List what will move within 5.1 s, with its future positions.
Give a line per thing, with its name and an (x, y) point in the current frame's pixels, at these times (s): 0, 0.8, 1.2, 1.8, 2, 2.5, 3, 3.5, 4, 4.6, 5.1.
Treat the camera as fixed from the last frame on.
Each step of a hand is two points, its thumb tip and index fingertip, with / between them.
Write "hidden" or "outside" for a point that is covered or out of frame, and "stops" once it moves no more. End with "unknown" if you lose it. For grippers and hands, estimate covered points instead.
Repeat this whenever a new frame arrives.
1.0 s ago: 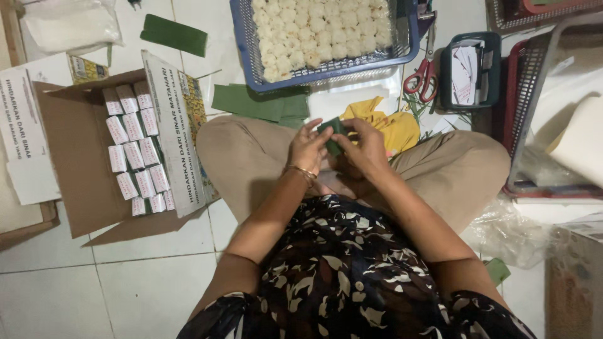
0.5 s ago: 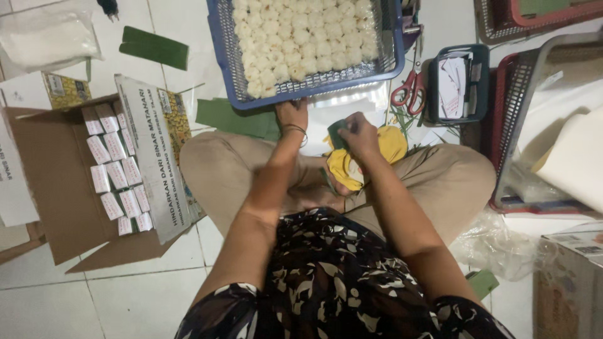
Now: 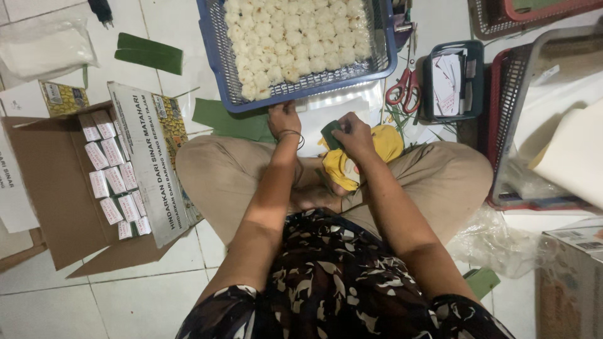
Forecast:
green banana-leaf parcel: (333, 135) (338, 128) (332, 157) (302, 152) (301, 152) (299, 148) (291, 158) (313, 157) (313, 157) (314, 163) (303, 153)
clear plastic wrapping sheet: hidden (296, 130) (277, 132) (297, 148) (300, 148) (299, 146) (291, 158) (313, 157) (313, 157) (314, 163) (303, 153)
left hand: (294, 97)/(290, 98) (282, 118)/(277, 115) (256, 110)/(250, 112) (263, 148)/(280, 135) (298, 157)/(293, 120) (306, 145)/(300, 122) (300, 154)/(293, 132) (318, 153)/(316, 132) (317, 152)/(316, 131) (319, 158)/(317, 135) (311, 150)/(301, 123)
right hand: (332, 131)/(340, 121) (338, 127)/(340, 102) (335, 153)/(331, 138) (314, 150)/(326, 141) (313, 152)/(324, 144) (315, 150)/(319, 145) (346, 139)/(344, 129) (435, 90)/(443, 85) (432, 86)/(447, 80) (438, 83)/(444, 79) (461, 76)/(464, 75)

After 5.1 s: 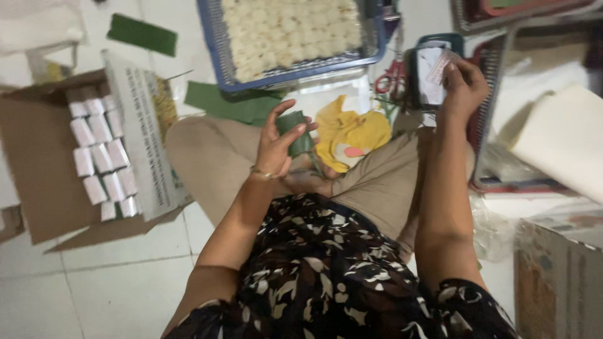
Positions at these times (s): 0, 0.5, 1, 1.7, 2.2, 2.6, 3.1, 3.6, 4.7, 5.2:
green banana-leaf parcel: (295, 133) (275, 137) (269, 137) (276, 129) (298, 133) (300, 124) (301, 118) (302, 111) (323, 132) (199, 137)
clear plastic wrapping sheet: (295, 133) (275, 137) (269, 137) (276, 129) (298, 131) (300, 124) (301, 118) (302, 111) (323, 132) (199, 137)
white paper label with red print: (439, 68) (299, 131) (276, 137) (275, 116) hidden hidden hidden hidden hidden (196, 139)
left hand: (302, 129)/(294, 103) (283, 135)/(267, 100) (278, 136)/(263, 101) (274, 132)/(269, 99) (294, 124)/(290, 115) (288, 115)/(289, 113) (285, 110)/(288, 109) (289, 110)/(287, 103) (307, 148)/(305, 132) (209, 152)/(186, 138)
right hand: (443, 67)/(446, 65) (305, 127)/(309, 116) (288, 140)/(287, 127) (281, 146)/(281, 121) (305, 124)/(304, 114) (405, 36)/(401, 33) (397, 14)/(394, 15) (396, 32)/(399, 30) (324, 136)/(311, 119) (267, 154)/(250, 100)

